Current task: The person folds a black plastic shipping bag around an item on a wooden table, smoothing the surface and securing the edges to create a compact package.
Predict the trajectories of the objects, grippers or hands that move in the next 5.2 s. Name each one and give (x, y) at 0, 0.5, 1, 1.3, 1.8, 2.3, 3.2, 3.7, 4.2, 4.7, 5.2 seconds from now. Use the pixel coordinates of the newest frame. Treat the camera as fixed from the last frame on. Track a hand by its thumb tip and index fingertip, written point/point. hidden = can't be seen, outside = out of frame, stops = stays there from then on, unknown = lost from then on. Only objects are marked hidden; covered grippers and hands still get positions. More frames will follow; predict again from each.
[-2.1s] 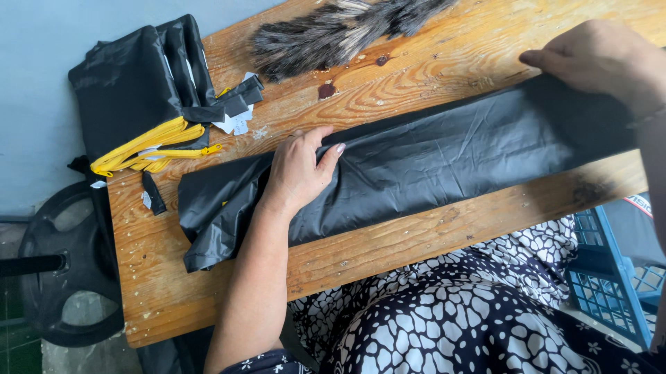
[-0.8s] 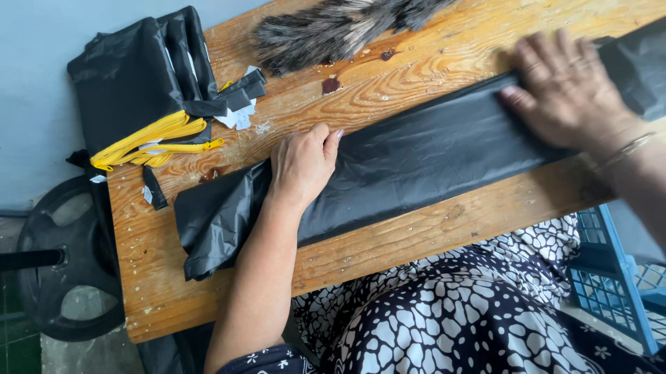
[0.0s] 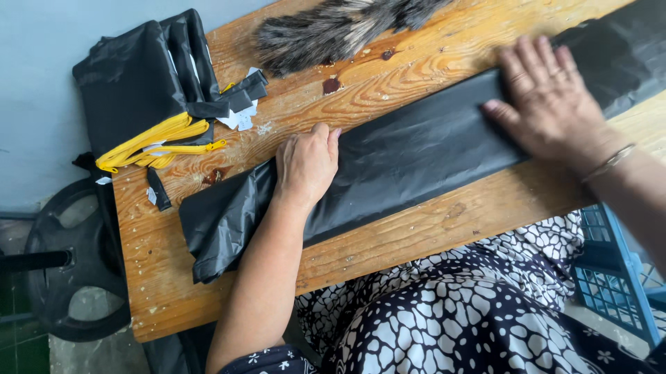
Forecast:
long folded black plastic bag: (442, 148) (470, 157) (468, 147) (480, 134) (479, 128) (486, 132) (470, 148) (480, 145) (481, 149) (477, 142) (483, 144)
left hand: (337, 130)/(323, 145) (366, 133)/(353, 139) (298, 192)/(282, 161) (292, 170)/(281, 156) (271, 165)/(286, 157) (226, 135)/(233, 115) (303, 156)/(290, 162) (293, 150)/(281, 153) (524, 197)/(473, 116) (355, 153)/(315, 121) (310, 126)/(262, 112)
right hand: (483, 102)/(501, 46) (384, 181)/(367, 131) (468, 130)/(463, 79) (487, 118)/(488, 69) (487, 113)/(489, 67) (484, 119)/(484, 72) (457, 135)/(449, 89) (459, 129)/(458, 84) (466, 131)/(454, 91) (452, 135)/(452, 87) (442, 140)/(444, 89)

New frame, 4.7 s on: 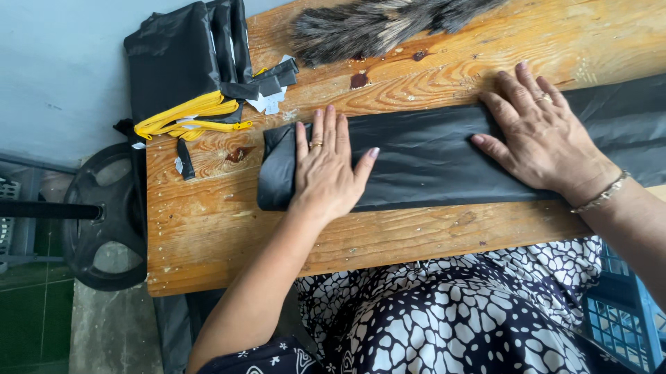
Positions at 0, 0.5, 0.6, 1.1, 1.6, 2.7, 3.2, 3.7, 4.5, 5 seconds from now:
long folded black plastic bag: (499, 153) (505, 155) (505, 154) (473, 174) (395, 174) (383, 180) (393, 172) (456, 160) (453, 157) (456, 154)
left hand: (375, 147)/(341, 112) (335, 116)/(292, 96) (412, 132)/(378, 94) (371, 179)/(362, 143) (434, 162)/(425, 113) (431, 163)/(425, 113) (428, 158)/(424, 108) (383, 144)/(363, 142) (374, 142)/(365, 132) (375, 141)/(363, 137)
right hand: (475, 142)/(483, 94) (464, 146)/(474, 96) (464, 147)/(474, 94) (444, 175)/(442, 121) (428, 158)/(427, 106) (498, 134)/(512, 75) (407, 193)/(422, 123) (525, 132)/(568, 67) (548, 103)/(609, 50) (503, 129)/(521, 76)

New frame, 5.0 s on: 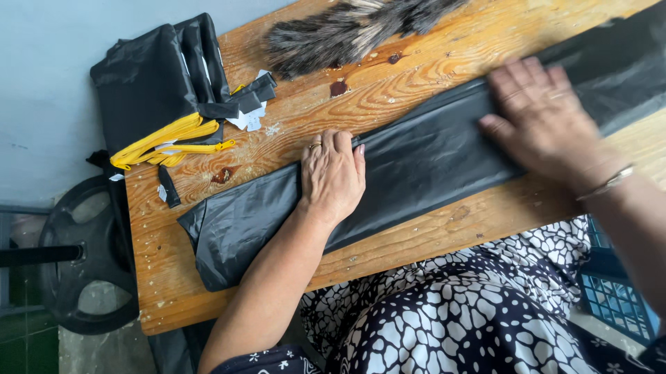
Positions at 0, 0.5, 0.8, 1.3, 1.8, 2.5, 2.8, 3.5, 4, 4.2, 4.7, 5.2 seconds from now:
long folded black plastic bag: (442, 151) (475, 156) (460, 164) (470, 163) (467, 163) (454, 156) (438, 162) (433, 168) (428, 176) stops
left hand: (361, 147)/(349, 145) (403, 139)/(395, 128) (369, 153)/(343, 117) (276, 172)/(254, 143) (440, 172)/(427, 122) (418, 175)/(403, 124) (436, 153)/(420, 135) (483, 140)/(450, 135) (478, 137)/(456, 131) (477, 135)/(449, 136) (470, 127)/(444, 126) (469, 125)/(444, 125)
right hand: (483, 122)/(493, 70) (405, 191)/(410, 132) (475, 159)/(482, 103) (475, 160)/(482, 102) (462, 157)/(481, 100) (488, 133)/(474, 87) (484, 110)/(478, 74) (487, 127)/(519, 110) (509, 101)/(561, 111) (533, 82)/(598, 112) (539, 66)/(574, 75) (518, 80)/(554, 85)

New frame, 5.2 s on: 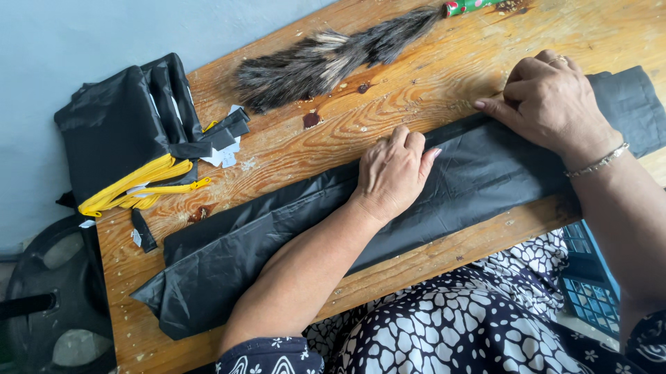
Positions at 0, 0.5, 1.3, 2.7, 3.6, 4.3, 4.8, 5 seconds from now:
long folded black plastic bag: (408, 199) (404, 191) (395, 185) (384, 167) (334, 217) (327, 214) (319, 233) (316, 236)
left hand: (438, 151)/(415, 152) (427, 138)/(400, 138) (409, 132)/(399, 130) (385, 112)/(376, 117) (408, 134)/(387, 125) (422, 116)/(410, 109) (401, 161)/(393, 130) (402, 165)/(382, 120)
right hand: (480, 104)/(514, 106) (471, 80)/(510, 83) (475, 99)/(514, 52) (448, 136)/(470, 103) (450, 142)/(496, 105) (413, 171)/(430, 119) (402, 205)/(400, 144) (398, 198)/(401, 133)

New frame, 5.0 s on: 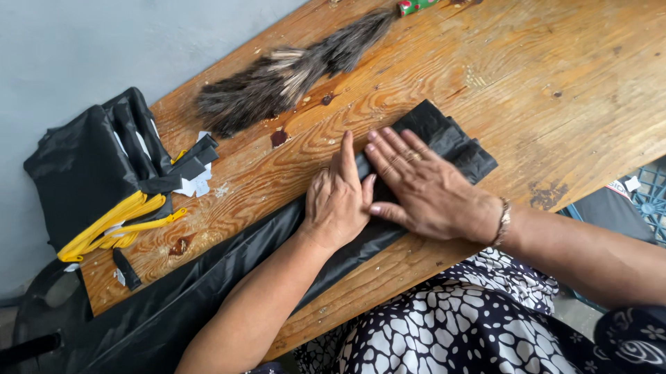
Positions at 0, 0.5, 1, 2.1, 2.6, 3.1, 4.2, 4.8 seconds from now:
left hand: (372, 175)/(345, 132) (371, 177)/(366, 146) (399, 190)/(381, 141) (414, 206)/(370, 140) (411, 195)/(373, 133) (415, 200)/(381, 131) (418, 192)/(380, 129) (421, 190)/(362, 141)
right hand: (367, 212)/(364, 145) (370, 233)/(365, 150) (411, 169)/(425, 104) (395, 160)/(387, 106) (376, 194)/(368, 130) (373, 214)/(361, 144) (438, 139)/(464, 97) (372, 134)/(393, 130)

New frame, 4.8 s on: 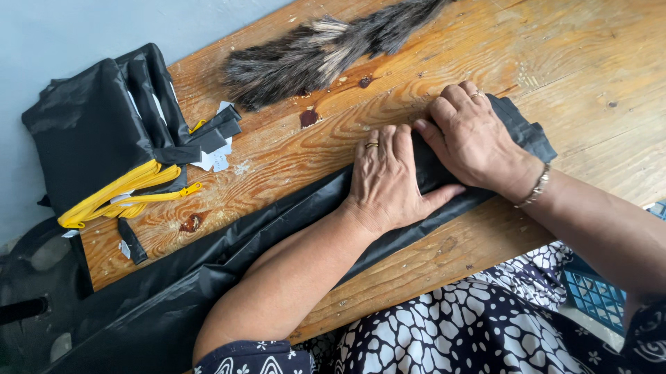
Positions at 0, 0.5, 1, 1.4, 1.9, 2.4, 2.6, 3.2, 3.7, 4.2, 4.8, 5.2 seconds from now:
left hand: (464, 190)/(406, 131) (405, 149)/(391, 143) (413, 157)/(386, 155) (404, 151)/(386, 142) (402, 158)/(389, 139) (396, 159)/(387, 145) (397, 159)/(387, 148) (438, 186)/(440, 147) (449, 209)/(433, 141) (441, 207)/(431, 140) (444, 198)/(430, 137) (430, 185)/(428, 136)
right hand: (415, 124)/(437, 123) (418, 126)/(441, 128) (420, 116)/(441, 131) (429, 110)/(451, 115) (382, 191)/(395, 119) (394, 180)/(400, 117) (400, 181)/(402, 118) (442, 160)/(442, 102) (441, 159)/(440, 103) (425, 205)/(431, 139) (477, 207)/(459, 181) (483, 181)/(454, 165)

